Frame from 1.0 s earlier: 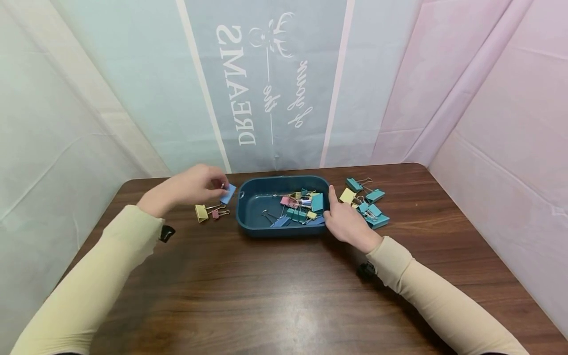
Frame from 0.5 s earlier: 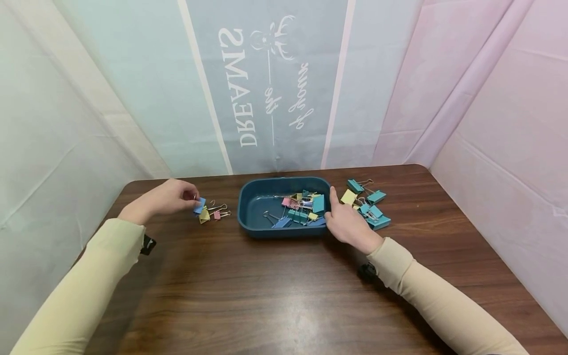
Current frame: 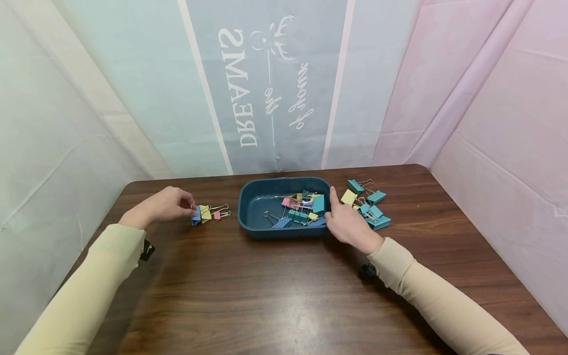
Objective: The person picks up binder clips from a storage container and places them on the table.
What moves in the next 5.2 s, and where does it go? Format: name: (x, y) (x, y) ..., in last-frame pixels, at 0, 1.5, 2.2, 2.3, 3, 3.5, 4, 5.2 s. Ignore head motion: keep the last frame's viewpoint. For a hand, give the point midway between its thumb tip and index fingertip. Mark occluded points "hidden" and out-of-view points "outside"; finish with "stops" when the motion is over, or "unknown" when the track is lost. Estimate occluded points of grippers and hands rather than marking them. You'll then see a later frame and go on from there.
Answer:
blue binder clip: (281, 223) (281, 223) (286, 220) (286, 220) (279, 214) (238, 199) (221, 207) (222, 218)
left hand: (196, 213) (284, 219) (293, 225) (292, 225) (282, 221) (243, 207) (225, 213) (244, 199)

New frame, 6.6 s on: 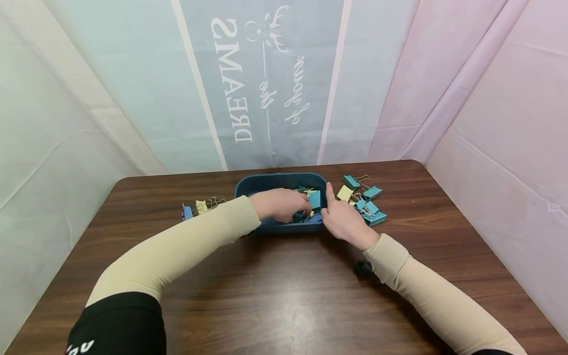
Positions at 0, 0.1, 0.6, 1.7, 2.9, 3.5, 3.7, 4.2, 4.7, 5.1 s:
teal binder clip: (299, 215) (299, 215) (298, 215) (234, 206) (209, 240) stops
left hand: (304, 221) (304, 220) (302, 219) (238, 207) (217, 223) (273, 196) (290, 194) (303, 200) (302, 204) (301, 196)

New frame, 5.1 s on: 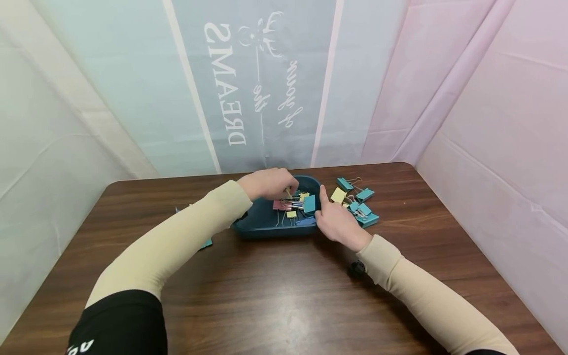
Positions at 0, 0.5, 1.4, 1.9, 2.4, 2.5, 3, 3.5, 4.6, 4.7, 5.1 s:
yellow binder clip: (288, 191) (268, 182) (206, 193) stops
large teal binder clip: (309, 203) (309, 203) (309, 203) (309, 203) (309, 203) (309, 203) (309, 203) (309, 203) (308, 199) (308, 197) (298, 182)
left hand: (295, 199) (273, 187) (210, 197) (208, 205) (218, 192) (225, 189) (272, 183) (314, 197) (317, 206) (315, 203) (305, 188)

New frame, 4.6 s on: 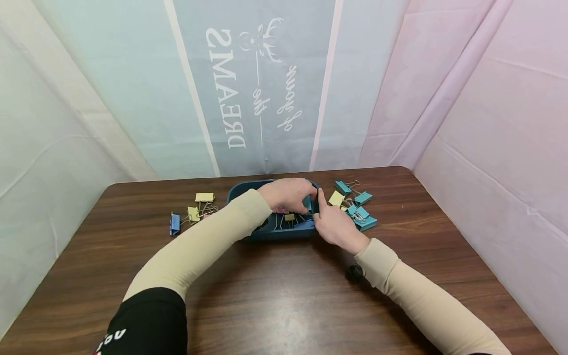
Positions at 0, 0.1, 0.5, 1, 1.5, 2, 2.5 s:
large teal binder clip: (307, 202) (306, 200) (297, 184) (250, 170) (209, 193) (207, 204) (211, 207)
left hand: (316, 208) (314, 206) (304, 190) (257, 177) (215, 199) (212, 209) (234, 190)

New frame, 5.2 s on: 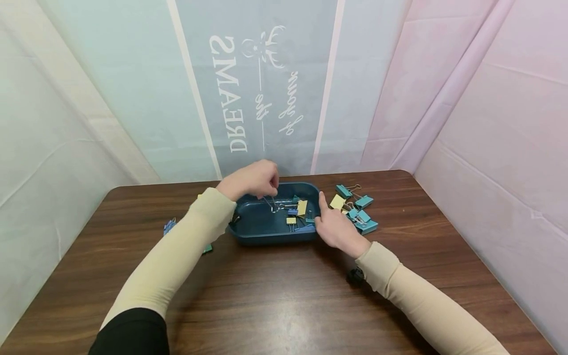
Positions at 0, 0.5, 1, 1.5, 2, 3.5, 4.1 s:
pink binder clip: (267, 193) (217, 196) (197, 210) stops
left hand: (277, 192) (224, 198) (206, 211) (216, 201) (249, 196) (305, 206) unknown

